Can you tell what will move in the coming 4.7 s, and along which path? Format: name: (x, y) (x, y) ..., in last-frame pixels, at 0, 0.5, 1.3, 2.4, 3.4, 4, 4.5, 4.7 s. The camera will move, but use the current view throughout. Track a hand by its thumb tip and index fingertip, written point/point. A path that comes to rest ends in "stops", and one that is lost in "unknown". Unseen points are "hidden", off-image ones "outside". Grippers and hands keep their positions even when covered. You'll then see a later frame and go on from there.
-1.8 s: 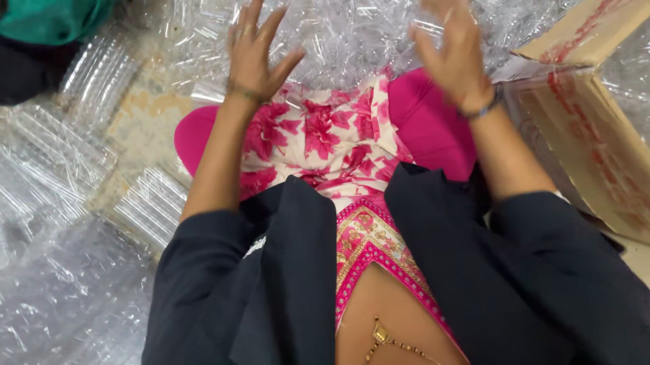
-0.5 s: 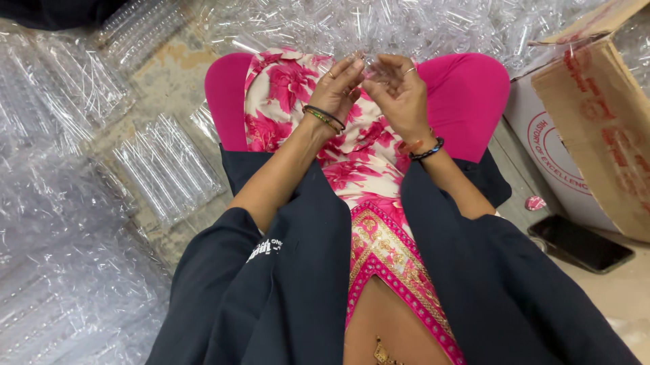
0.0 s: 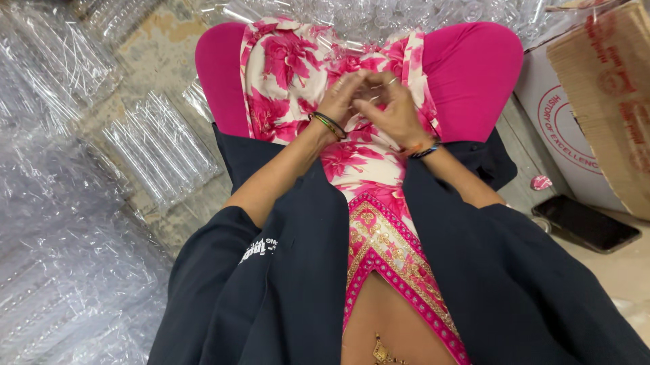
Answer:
stack of clear plastic cups: (368, 93) (351, 45) (366, 58) (374, 60) (366, 86) stops
left hand: (361, 76)/(367, 74) (330, 61)/(337, 44) (348, 63)/(332, 20) (358, 46)/(372, 46) (372, 79)/(367, 46) (353, 31)/(349, 25) (352, 39)/(357, 17) (361, 53)/(364, 29)
right hand: (363, 95)/(370, 75) (439, 25)/(450, 14) (367, 83)/(379, 55) (373, 80)/(387, 54) outside (376, 36)/(375, 22) (370, 46)/(378, 23) (371, 48)/(388, 21)

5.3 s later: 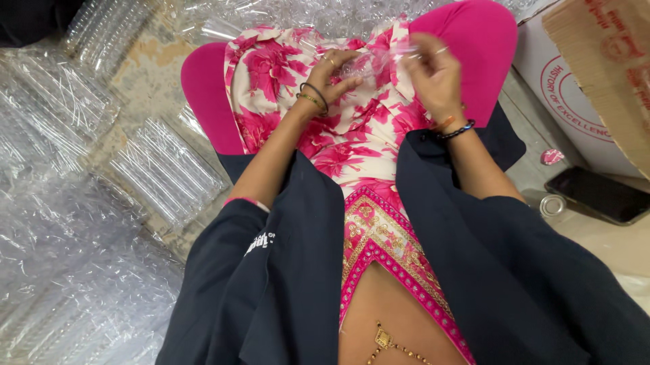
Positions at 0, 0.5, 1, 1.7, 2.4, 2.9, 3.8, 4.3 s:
stack of clear plastic cups: (361, 69) (365, 87) (353, 95) (353, 95) (353, 95) (365, 80) (353, 95) (353, 95)
small clear plastic cup: hidden hidden hidden (334, 53) (368, 33) (389, 67) hidden hidden
left hand: (363, 82)/(361, 53) (369, 102)/(371, 73) (322, 50)/(322, 42) (322, 37)/(321, 40) (352, 69)/(344, 44) (374, 93)/(372, 55) (319, 62)/(315, 49) (355, 25)/(353, 23)
right hand: (403, 60)/(407, 39) (360, 29)/(361, 16) (329, 25)/(333, 21) (335, 65)/(341, 38) (365, 49)/(376, 20) (393, 74)/(391, 54) (306, 52)/(293, 20) (357, 53)/(357, 32)

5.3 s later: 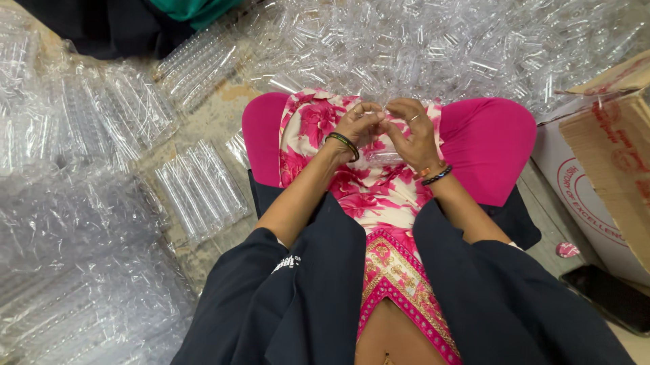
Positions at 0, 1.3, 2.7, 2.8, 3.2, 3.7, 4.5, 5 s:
stack of clear plastic cups: (384, 158) (384, 158) (400, 156) (400, 157) (386, 176) stops
small clear plastic cup: (384, 116) (398, 109) (423, 146) hidden hidden hidden hidden hidden
small clear plastic cup: hidden hidden hidden hidden hidden hidden (400, 111) (392, 121)
left hand: (378, 113)/(378, 107) (375, 94)/(381, 87) (393, 167)/(399, 136) (396, 173)/(404, 140) (393, 128)/(397, 106) (367, 78)/(365, 69) (372, 115)/(370, 103) (380, 127)/(378, 107)
right hand: (387, 122)/(392, 105) (393, 121)/(404, 103) (434, 132)/(434, 122) (420, 136)/(420, 126) (420, 123)/(441, 101) (418, 118)/(425, 104) (400, 121)/(404, 104) (389, 139)/(408, 115)

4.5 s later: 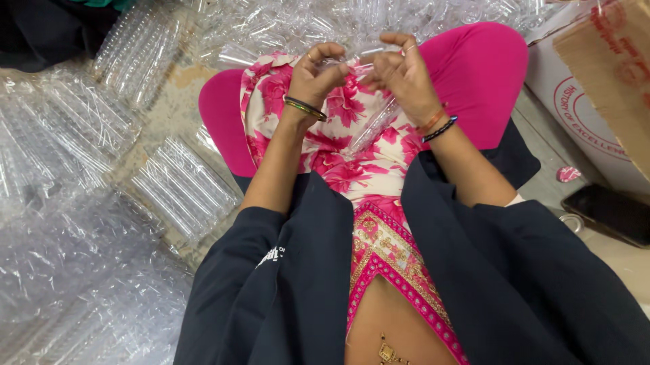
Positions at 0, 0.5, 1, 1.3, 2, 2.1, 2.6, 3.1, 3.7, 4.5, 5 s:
stack of clear plastic cups: (374, 127) (374, 127) (374, 127) (374, 127) (384, 112) (384, 109) (385, 110) (379, 117) (359, 131) stops
small clear plastic cup: (372, 55) (365, 70) (349, 80) (356, 67) (447, 43) (444, 48) (415, 93) hidden hidden hidden hidden
small clear plastic cup: hidden hidden hidden hidden hidden hidden hidden hidden (372, 53) (363, 66) (337, 85)
left hand: (343, 66)/(338, 52) (354, 79)/(346, 56) (287, 41)/(301, 28) (342, 76)/(334, 37) (393, 121)/(380, 97) (391, 124)/(380, 100) (375, 116)/(372, 86) (359, 18)/outside (350, 59)/(351, 49) (345, 62)/(354, 42) (282, 31)/(307, 8)
right hand: (374, 67)/(375, 46) (365, 91)/(381, 59) (354, 96)/(370, 65) (382, 69)/(372, 61) (441, 47)/(456, 28) (445, 56)/(462, 34) (407, 105)/(411, 75) (409, 93)/(415, 73) (362, 64)/(378, 34) (392, 56)/(366, 60) (355, 87)/(348, 69)

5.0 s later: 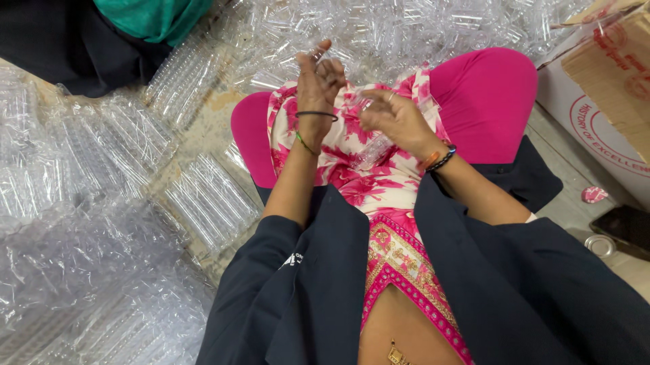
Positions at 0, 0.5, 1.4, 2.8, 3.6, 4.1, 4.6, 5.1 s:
stack of clear plastic cups: (375, 150) (375, 150) (402, 127) (389, 103) (403, 90) (401, 111) (389, 137) (388, 137)
small clear plastic cup: (355, 104) (358, 81) (428, 74) hidden hidden hidden hidden hidden
left hand: (308, 58)/(330, 39) (353, 81)/(334, 58) (403, 140)/(387, 115) (357, 138)/(353, 118) (374, 131)/(349, 93) (378, 144)/(368, 120) (286, 76)/(258, 66) (275, 74)/(275, 72)
right hand: (372, 106)/(366, 91) (361, 86)/(362, 62) (421, 83)/(433, 57) (418, 89)/(448, 52) (396, 110)/(464, 53) (401, 129)/(427, 81) (409, 139)/(415, 103) (413, 138)/(417, 102)

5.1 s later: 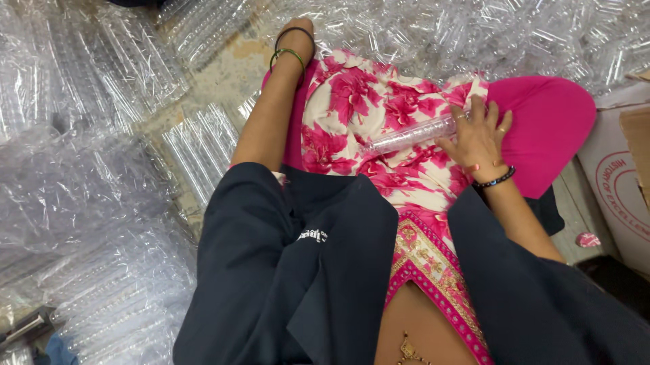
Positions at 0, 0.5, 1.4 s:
stack of clear plastic cups: (414, 135) (411, 129) (406, 124)
left hand: (312, 32)/(311, 30) (332, 36)/(314, 45) (324, 13)/outside
right hand: (439, 142)/(454, 107) (436, 137)/(451, 101) (430, 131)/(444, 98)

